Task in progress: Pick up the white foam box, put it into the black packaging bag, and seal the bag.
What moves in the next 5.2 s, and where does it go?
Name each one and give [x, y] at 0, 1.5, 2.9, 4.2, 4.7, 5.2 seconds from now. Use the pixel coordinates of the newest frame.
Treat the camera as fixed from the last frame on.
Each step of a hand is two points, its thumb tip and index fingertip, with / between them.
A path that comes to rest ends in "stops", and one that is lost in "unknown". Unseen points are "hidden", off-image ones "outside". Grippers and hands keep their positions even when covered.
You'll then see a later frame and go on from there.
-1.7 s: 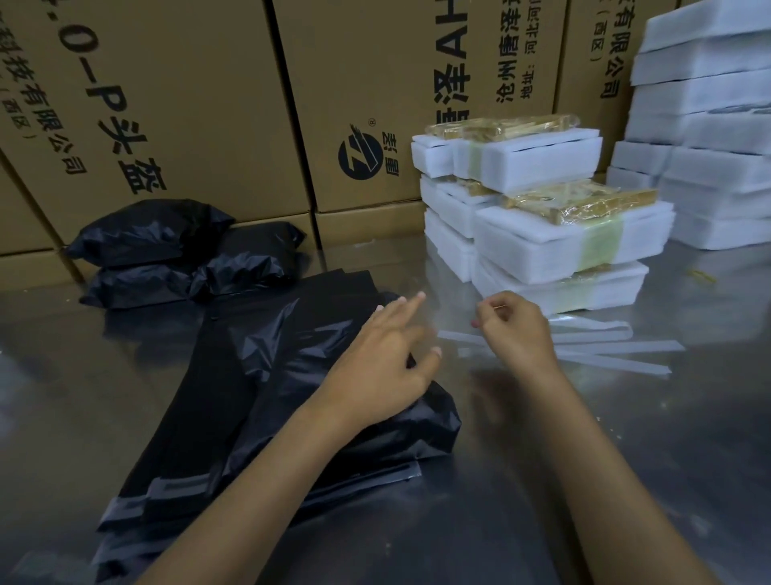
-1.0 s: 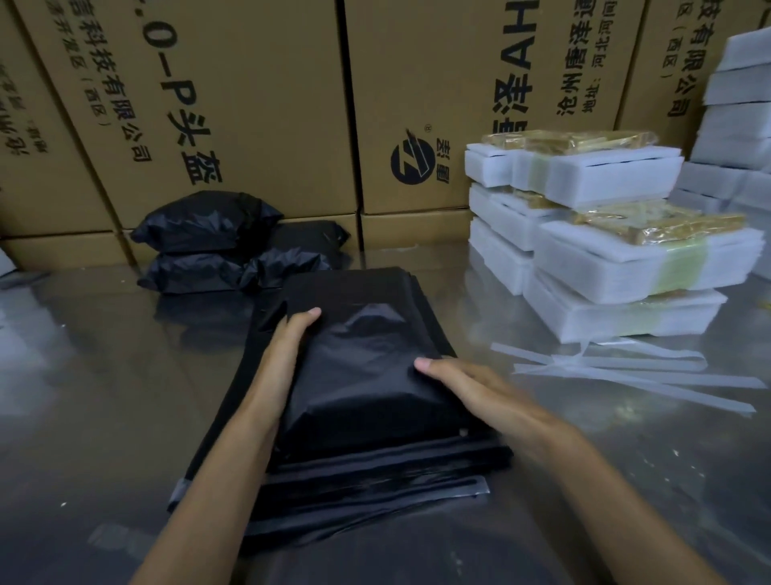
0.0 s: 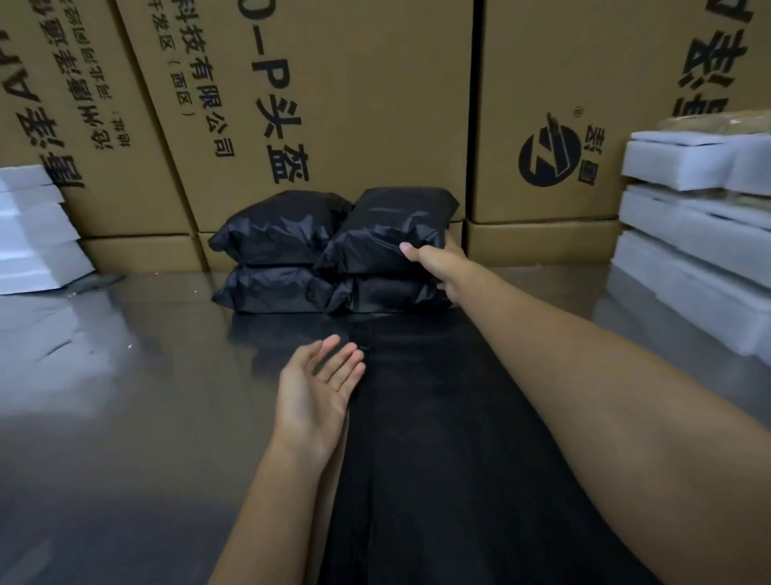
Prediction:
white foam box with wooden rack: hidden outside [701, 383] [705, 399] [660, 468] [692, 505]
black packaging bag: [464, 458] [464, 458] [464, 458] [520, 475] [458, 475] [483, 466]
left hand: [324, 348]/[343, 340] outside outside/[610, 571] [443, 536]/[476, 537] [499, 530]/[590, 573] [516, 512]/[548, 415]
right hand: [399, 242]/[432, 231] outside outside outside outside outside

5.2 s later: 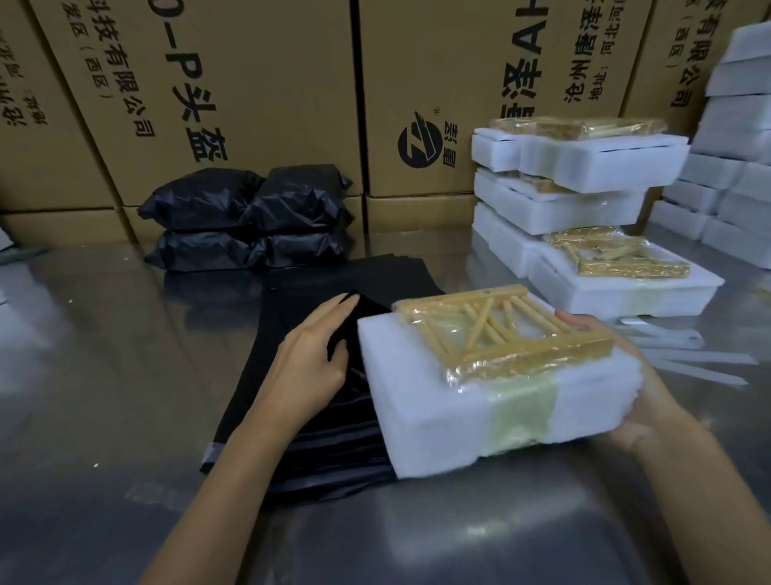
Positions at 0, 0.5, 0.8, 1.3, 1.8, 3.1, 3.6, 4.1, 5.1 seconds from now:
white foam box with wooden rack: [496, 376] [479, 324] [457, 332] [453, 341] [474, 327] [497, 318] [449, 324] hidden hidden
black packaging bag: [343, 344] [335, 310] [322, 307] [325, 319] [390, 309] [427, 279] [436, 286] [434, 299] [388, 314]
left hand: [339, 342]/[354, 290] [372, 368]/[395, 292] [368, 345]/[366, 281] [387, 252]/[396, 243] [382, 277]/[370, 273] [498, 300]/[520, 259] [399, 324]/[389, 292] [353, 334]/[357, 320] [265, 348]/[309, 317]
right hand: [574, 327]/[576, 349] [546, 302]/[514, 309] [490, 319]/[500, 327] [505, 322]/[492, 329] [510, 314]/[503, 315] [461, 322]/[443, 315] [445, 311]/[432, 306] [455, 287]/[431, 285] [392, 335]/[378, 334]

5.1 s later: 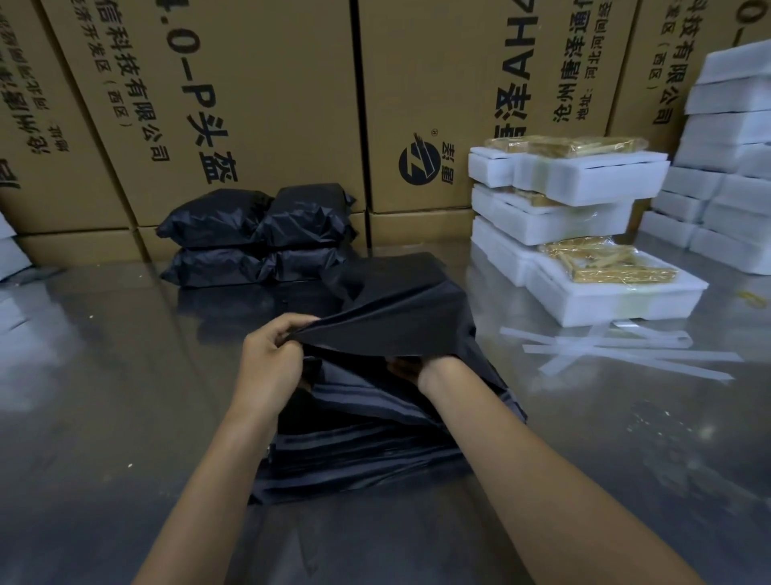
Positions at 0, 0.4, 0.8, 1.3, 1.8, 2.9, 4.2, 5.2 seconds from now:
black packaging bag: [398, 320] [389, 341] [395, 346] [401, 323] [411, 328] [418, 373] [389, 333] [415, 330]
translucent adhesive liner strip: hidden [381, 446] [395, 448] [401, 457] [416, 464] [424, 508] hidden hidden
left hand: [286, 353]/[326, 323] [305, 410]/[312, 393] [385, 260]/[344, 251] [409, 336]/[361, 304] [397, 327]/[361, 282] [390, 381]/[358, 339] [287, 345]/[344, 323] [353, 316]/[356, 331]
right hand: [401, 340]/[387, 340] [431, 382]/[423, 394] [443, 252]/[446, 245] [412, 333]/[452, 314] [437, 319]/[453, 299] [520, 396]/[502, 337] [495, 313]/[501, 331] [470, 307]/[470, 321]

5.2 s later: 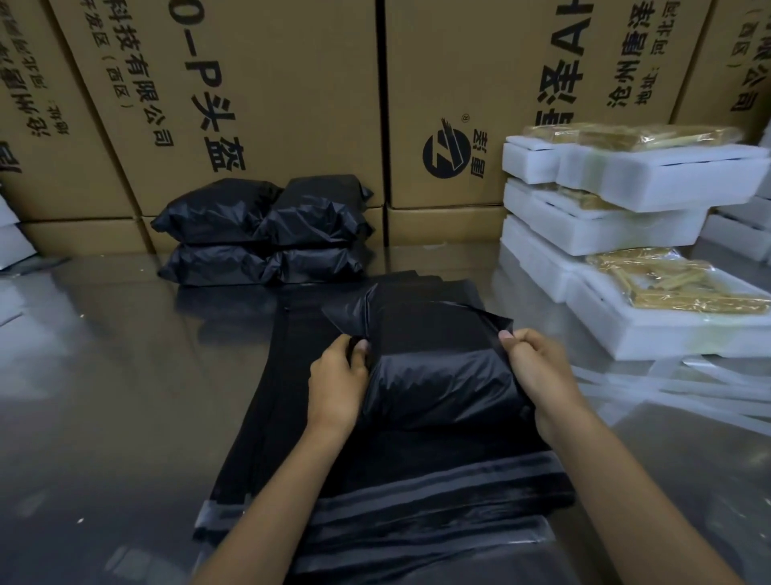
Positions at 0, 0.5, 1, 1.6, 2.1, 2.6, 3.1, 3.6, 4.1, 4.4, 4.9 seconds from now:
black packaging bag: [434, 359] [457, 394] [440, 402] [440, 405] [441, 410] [447, 407] [443, 403] [436, 398] [460, 399] [467, 396] [475, 391]
translucent adhesive liner strip: hidden hidden [322, 340] [324, 344] [322, 343] [327, 317] [380, 296] [448, 295] [538, 326] [551, 318] [592, 329]
left hand: [360, 339]/[363, 355] [373, 359]/[361, 393] [329, 354]/[341, 352] [331, 342]/[321, 339] [335, 343]/[323, 343] [337, 346]/[324, 338] [322, 352]/[331, 352] [328, 359]/[332, 387] [365, 371]/[349, 373] [437, 363]/[439, 362] [538, 348]/[502, 325]
right hand: [502, 333]/[502, 353] [536, 343]/[542, 374] [337, 308]/[326, 320] [346, 333]/[327, 340] [333, 331]/[329, 345] [352, 315]/[343, 320] [410, 281]/[399, 279] [490, 260]/[489, 260] [581, 326]/[573, 325] [609, 299]/[601, 292] [622, 266]/[628, 258]

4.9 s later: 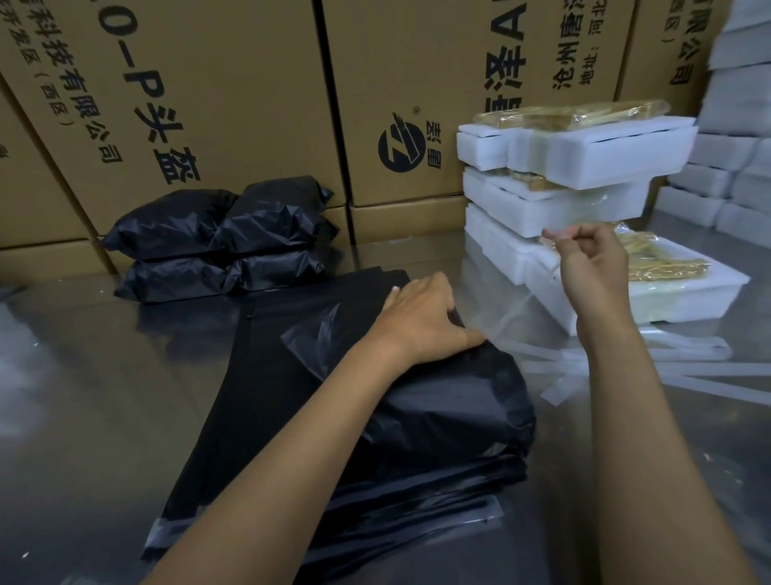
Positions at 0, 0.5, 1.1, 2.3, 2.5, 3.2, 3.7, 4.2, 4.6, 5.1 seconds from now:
black packaging bag: [428, 380] [427, 386] [415, 383] [398, 363] [385, 357] [366, 339] [387, 320] [451, 212] [331, 210] [249, 175]
black packaging bag: [271, 392] [271, 392] [271, 392] [271, 392] [271, 392] [271, 392] [335, 446] [347, 393] [352, 386] [352, 386]
translucent adhesive liner strip: [518, 308] [608, 395] stops
left hand: [485, 331]/[449, 312] [474, 305]/[449, 272] [369, 317]/[337, 303] [371, 327]/[347, 290] [343, 320]/[313, 294] [280, 316]/[260, 292] [333, 356]/[359, 356] [345, 381]/[357, 370] [359, 348]/[348, 328] [363, 344]/[349, 318]
right hand: [561, 243]/[564, 235] [543, 268]/[537, 261] [493, 332]/[520, 384] [442, 328]/[441, 279] [439, 327]/[440, 280] [479, 301]/[459, 301] [493, 293]/[466, 295] [565, 215]/[543, 209] [422, 198]/[414, 201] [282, 158]/[300, 175]

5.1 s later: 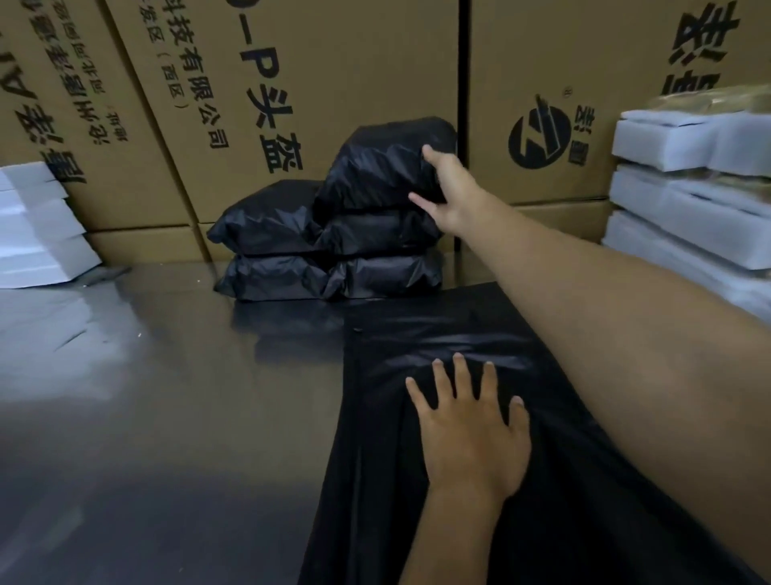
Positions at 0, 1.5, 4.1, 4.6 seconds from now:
black packaging bag: [482, 446] [482, 446] [541, 478] [465, 467]
left hand: [514, 395]/[485, 354] [505, 390]/[474, 365] [502, 512]/[533, 477] [527, 546]/[587, 421]
right hand: [421, 147]/[430, 168] outside outside outside

